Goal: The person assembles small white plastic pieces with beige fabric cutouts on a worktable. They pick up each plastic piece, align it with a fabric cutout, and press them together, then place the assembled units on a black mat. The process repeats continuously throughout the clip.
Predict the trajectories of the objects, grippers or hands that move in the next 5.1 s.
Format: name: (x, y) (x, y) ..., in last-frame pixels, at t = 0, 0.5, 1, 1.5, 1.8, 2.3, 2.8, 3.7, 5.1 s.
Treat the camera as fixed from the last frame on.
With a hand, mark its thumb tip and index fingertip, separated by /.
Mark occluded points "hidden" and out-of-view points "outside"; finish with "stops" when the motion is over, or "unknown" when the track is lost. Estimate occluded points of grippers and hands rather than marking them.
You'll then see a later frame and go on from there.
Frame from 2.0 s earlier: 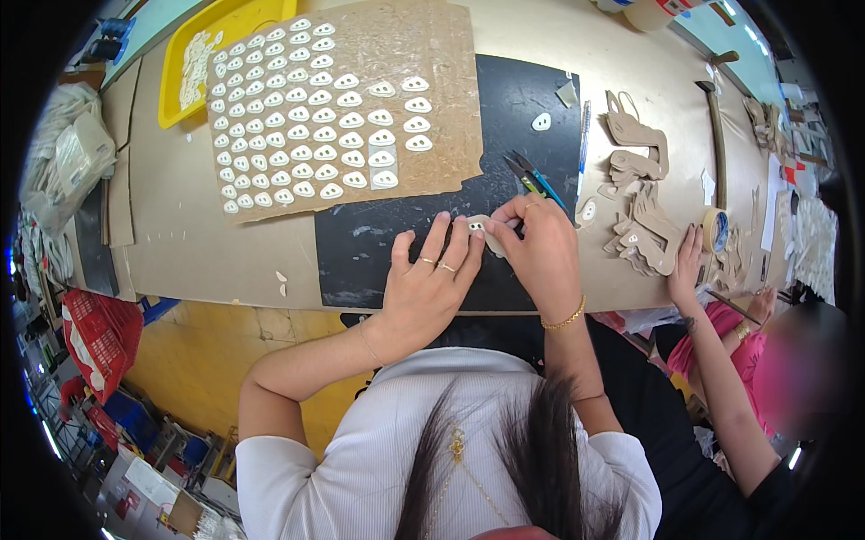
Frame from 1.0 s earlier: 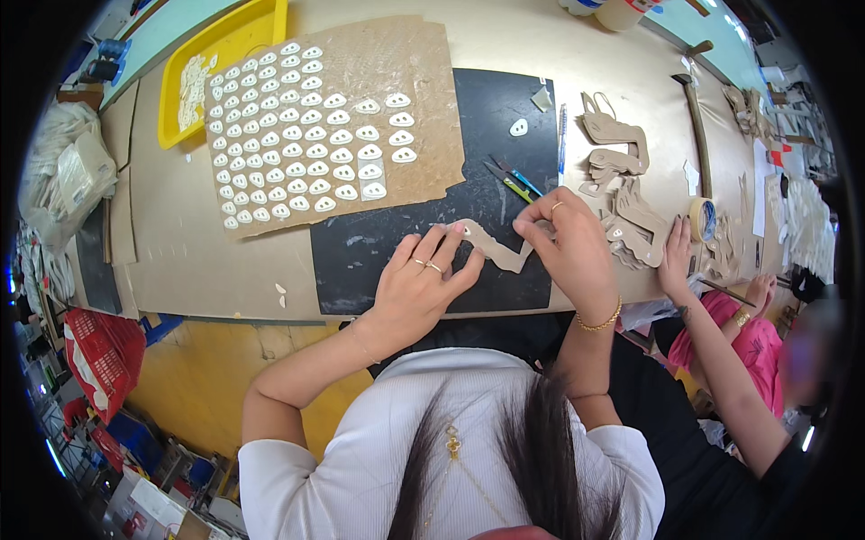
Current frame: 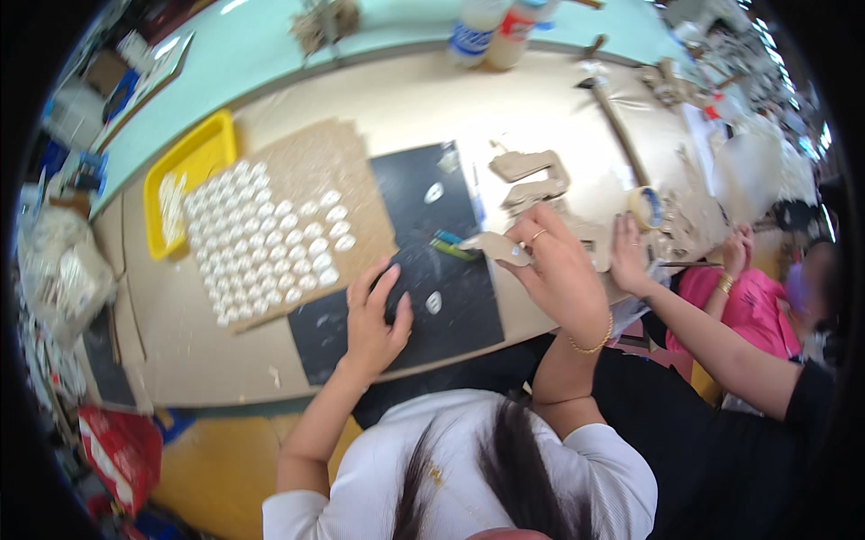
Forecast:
beige fabric cutout: (503, 248) (649, 228) (703, 278) hidden hidden hidden hidden hidden hidden
small white plastic piece: (434, 193) (434, 193) (434, 193) (434, 193) (431, 193) (379, 218) (311, 194) (288, 205) (313, 198)
left hand: (403, 300)/(393, 267) (386, 292)/(376, 261) (392, 290)/(383, 257) (396, 293)/(394, 266) (399, 291)/(399, 266) (420, 309)/(426, 286) (426, 297)/(422, 261) (431, 298)/(423, 268) (433, 300)/(427, 279)
right hand: (512, 266)/(508, 245) (654, 234)/(673, 202) (725, 267)/(735, 260) (677, 250)/(694, 234) (439, 201)/(432, 185) (384, 217)/(378, 209) (315, 191)/(319, 184) (293, 197)/(297, 197) (324, 188)/(326, 188)

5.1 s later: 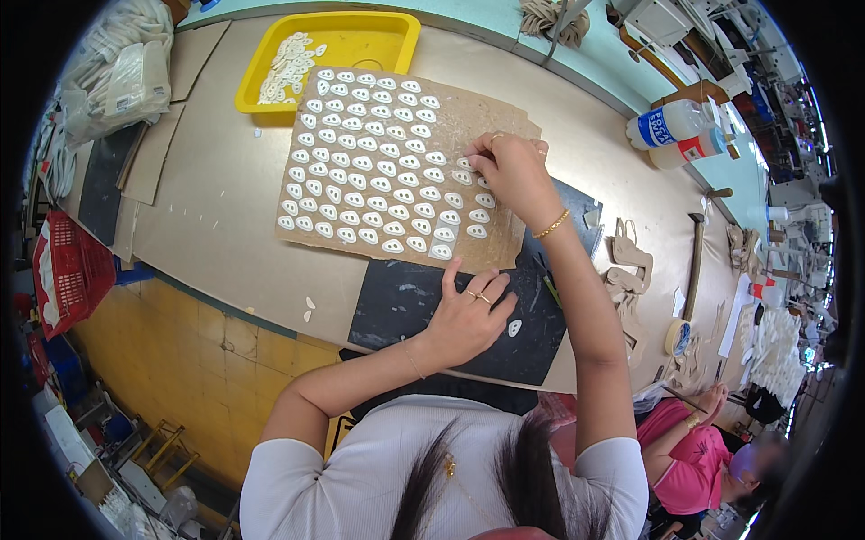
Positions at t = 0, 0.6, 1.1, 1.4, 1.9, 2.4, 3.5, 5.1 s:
beige fabric cutout: hidden hidden hidden (627, 250) (638, 264) (535, 320) (500, 318) (505, 325)
small white plastic piece: (514, 327) (514, 327) (514, 327) (514, 327) (513, 326) (512, 324) (497, 322) (508, 326)
left hand: (499, 318)/(509, 300) (489, 308)/(505, 287) (483, 309)/(504, 292) (483, 332)/(492, 311) (497, 332)/(502, 310) (489, 335)/(495, 306) (465, 339)/(488, 324) (477, 344)/(485, 330)
right hand: (472, 160)/(472, 160) (476, 180)/(461, 159) (617, 272)/(621, 263) (614, 274)/(622, 268) (623, 287)/(624, 275) (535, 319)/(538, 313) (503, 316)/(510, 317) (510, 327)/(514, 326)

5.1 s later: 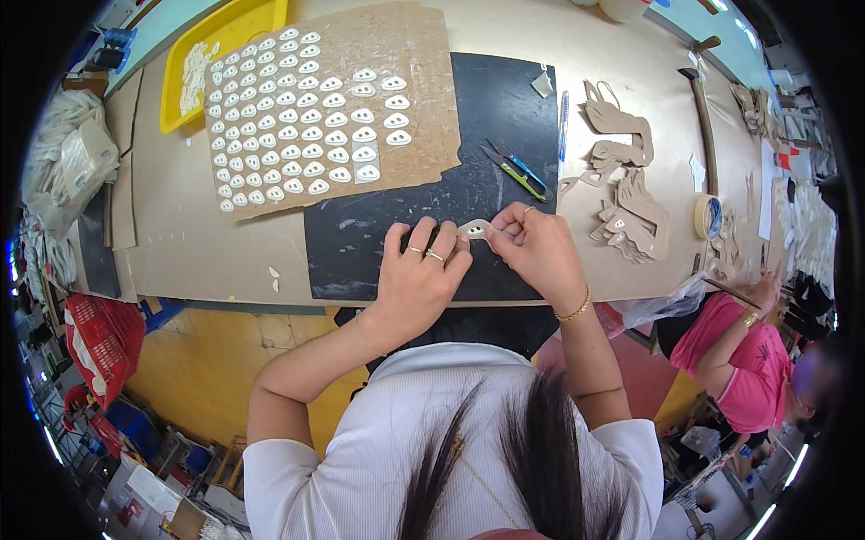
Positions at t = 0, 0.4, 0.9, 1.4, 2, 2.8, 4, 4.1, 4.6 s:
beige fabric cutout: (484, 232) (488, 227) (490, 228) (491, 227) (475, 218) (499, 232) (491, 225) (489, 230) (508, 237)
left hand: (455, 262)/(459, 243) (454, 269)/(461, 241) (454, 271)/(474, 238) (453, 272)/(472, 233) (447, 268)/(471, 237) (437, 249)/(468, 220) (447, 247)/(473, 222) (447, 247)/(473, 226) (456, 268)/(489, 251)
right hand: (491, 233)/(497, 231) (489, 222)/(503, 224) (489, 218)/(506, 222) (488, 217)/(509, 220) (476, 213)/(496, 211) (536, 214)/(552, 202) (512, 235)/(526, 233) (513, 237)/(527, 237) (539, 239)/(540, 228)

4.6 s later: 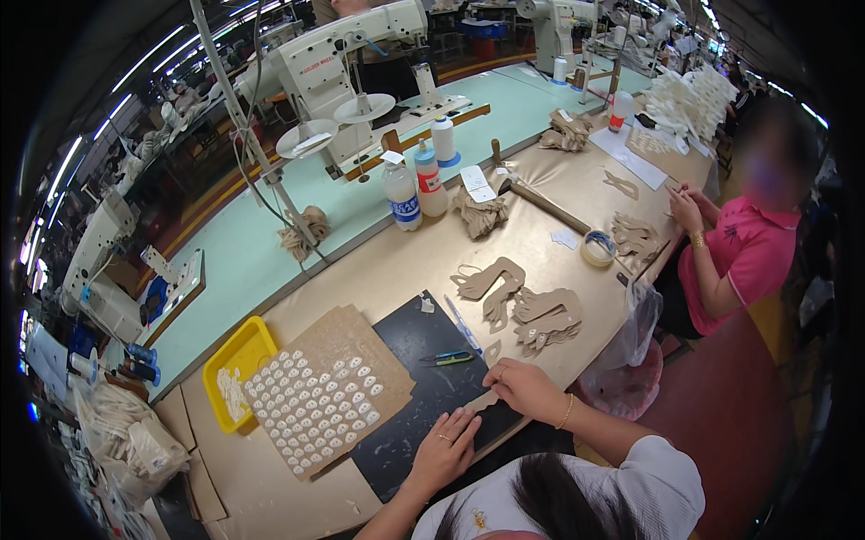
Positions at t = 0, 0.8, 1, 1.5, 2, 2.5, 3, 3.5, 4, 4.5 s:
beige fabric cutout: (481, 401) (537, 309) (542, 305) (524, 309) (553, 300) (537, 295) (558, 300) (523, 292) (550, 302) (550, 302)
left hand: (469, 442)/(476, 417) (467, 438)/(473, 416) (465, 440)/(471, 418) (467, 446)/(474, 422) (466, 445)/(474, 421) (467, 444)/(474, 422) (465, 446)/(471, 426) (466, 444)/(473, 424) (474, 442)/(477, 421) (454, 401)/(444, 380)
right hand: (495, 387)/(489, 381) (538, 335)/(524, 323) (539, 331)/(520, 315) (544, 312)/(527, 298) (587, 295)/(573, 284) (554, 299)/(542, 282) (572, 303)/(567, 288) (538, 297)/(527, 277) (567, 291)/(566, 261) (453, 380)/(440, 351)

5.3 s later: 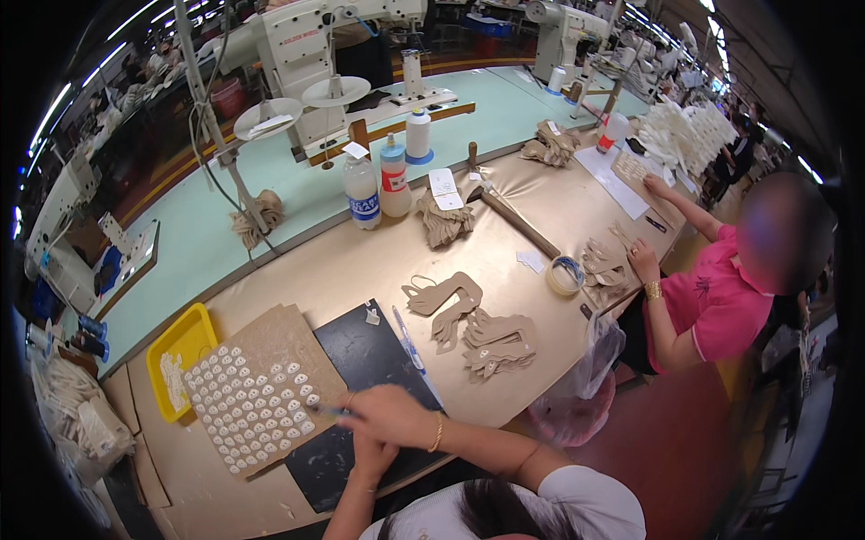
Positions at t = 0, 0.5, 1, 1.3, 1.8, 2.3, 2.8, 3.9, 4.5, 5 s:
blue and green thread snips: (328, 410) (320, 454) (308, 436) (313, 432) (311, 429) (309, 414) (395, 362) (392, 374) stops
left hand: (395, 421)/(400, 411) (395, 416)/(402, 408) (393, 411)/(401, 404) (398, 411)/(405, 402) (397, 413)/(402, 404) (407, 414)/(406, 398) (412, 416)/(416, 405) (252, 263)/(250, 257) (399, 418)/(404, 392) (316, 408)/(309, 398)
right hand: (346, 419)/(345, 404) (325, 475)/(328, 454) (326, 474)/(318, 457) (329, 473)/(319, 455) (328, 466)/(321, 449) (341, 445)/(333, 427) (406, 387)/(408, 373) (393, 392)/(390, 372) (454, 324)/(450, 314) (468, 312)/(466, 305)

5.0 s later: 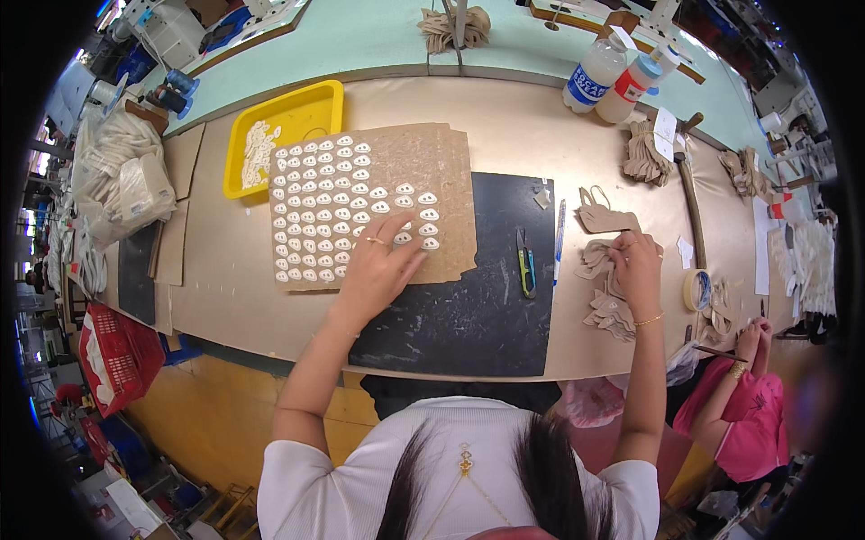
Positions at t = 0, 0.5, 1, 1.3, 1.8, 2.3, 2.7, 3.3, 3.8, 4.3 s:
small white plastic piece: (430, 244) (430, 244) (430, 244) (430, 244) (433, 242) (455, 244) (480, 260) (480, 260) (476, 262) (516, 292)
blue and green thread snips: (526, 266) (526, 266) (488, 246) (449, 237) (441, 241) (470, 244) (523, 292) (494, 257) (515, 277) (534, 295)
left hand: (418, 254)/(417, 240) (433, 267)/(439, 248) (474, 333)/(467, 290) (476, 329)/(473, 290) (481, 327)/(474, 284) (477, 328)/(473, 285) (463, 323)/(462, 289) (460, 317)/(458, 289) (464, 316)/(460, 291) (463, 318)/(464, 294)
right hand: (611, 252)/(615, 245) (585, 247)/(592, 234) (496, 255)/(494, 235) (465, 242)/(462, 233) (459, 241)/(453, 235) (466, 257)/(466, 241) (534, 297)/(533, 288) (512, 259)/(509, 258) (496, 261)/(496, 263) (529, 302)/(538, 297)

